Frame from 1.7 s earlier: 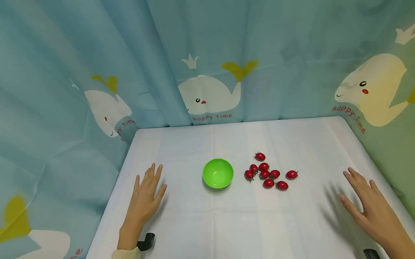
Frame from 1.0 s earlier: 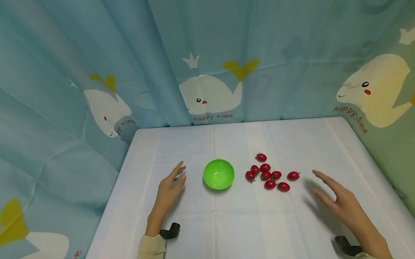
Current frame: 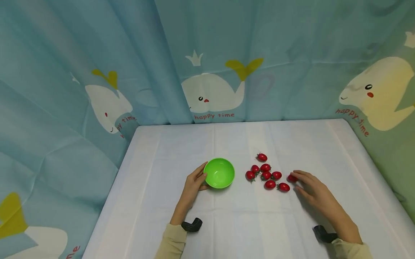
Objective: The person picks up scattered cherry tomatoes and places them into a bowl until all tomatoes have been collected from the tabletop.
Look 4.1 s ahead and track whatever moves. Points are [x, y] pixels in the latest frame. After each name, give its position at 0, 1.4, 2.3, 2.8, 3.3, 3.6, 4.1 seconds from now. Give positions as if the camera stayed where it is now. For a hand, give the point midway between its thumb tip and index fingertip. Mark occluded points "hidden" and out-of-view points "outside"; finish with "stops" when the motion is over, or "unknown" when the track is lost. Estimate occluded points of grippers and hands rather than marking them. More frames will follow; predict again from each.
red cherry tomato: [292, 178] [266, 166] [223, 169] [217, 172] [215, 174] stops
right hand: [294, 183] [266, 169] [222, 173] [216, 175] [215, 178] [214, 179] [217, 174]

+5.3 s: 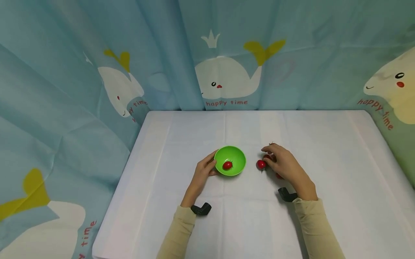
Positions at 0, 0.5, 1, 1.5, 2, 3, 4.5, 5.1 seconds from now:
red cherry tomato: [267, 158] [269, 157] [265, 153] [253, 152] [241, 155] hidden [236, 163] [236, 163]
right hand: [264, 156] [265, 160] [262, 156] [250, 155] [237, 157] [232, 162] [259, 149] [272, 148]

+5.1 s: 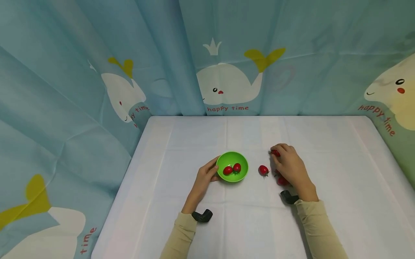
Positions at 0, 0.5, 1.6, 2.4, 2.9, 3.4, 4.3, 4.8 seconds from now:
red cherry tomato: [276, 153] [274, 153] [252, 156] [239, 165] [237, 168] [236, 169] [235, 175] [235, 175]
right hand: [273, 153] [272, 155] [251, 157] [236, 168] [234, 169] [234, 171] [251, 160] [267, 159]

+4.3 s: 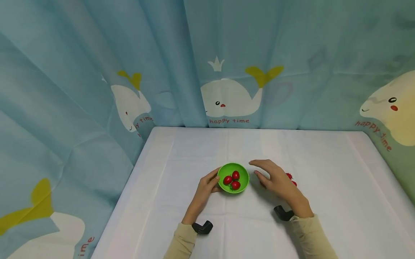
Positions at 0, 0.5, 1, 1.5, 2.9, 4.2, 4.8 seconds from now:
red cherry tomato: [289, 176] [289, 176] [289, 176] [284, 176] [274, 169] [266, 171] [259, 173]
right hand: [252, 170] [268, 170] [272, 176] [275, 178] [270, 171] [262, 173] [255, 176]

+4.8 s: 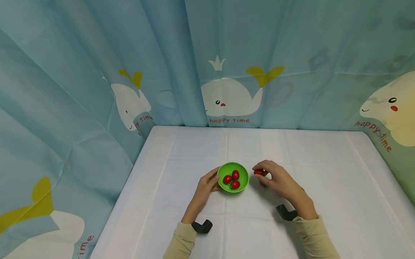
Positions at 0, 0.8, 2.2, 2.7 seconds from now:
red cherry tomato: [259, 172] [250, 175] [242, 179] [240, 180]
right hand: [255, 175] [245, 179] [237, 182] [237, 182]

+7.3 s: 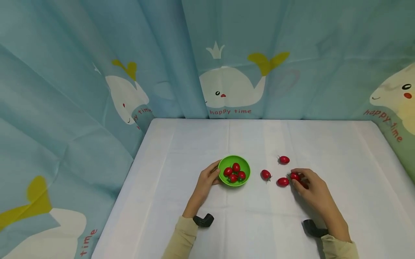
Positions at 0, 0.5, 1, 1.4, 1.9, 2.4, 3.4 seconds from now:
red cherry tomato: [294, 176] [293, 173] [283, 168] [273, 165] [261, 162] [250, 162] [237, 172]
right hand: [293, 179] [291, 175] [281, 170] [272, 167] [260, 165] [247, 164] [234, 173]

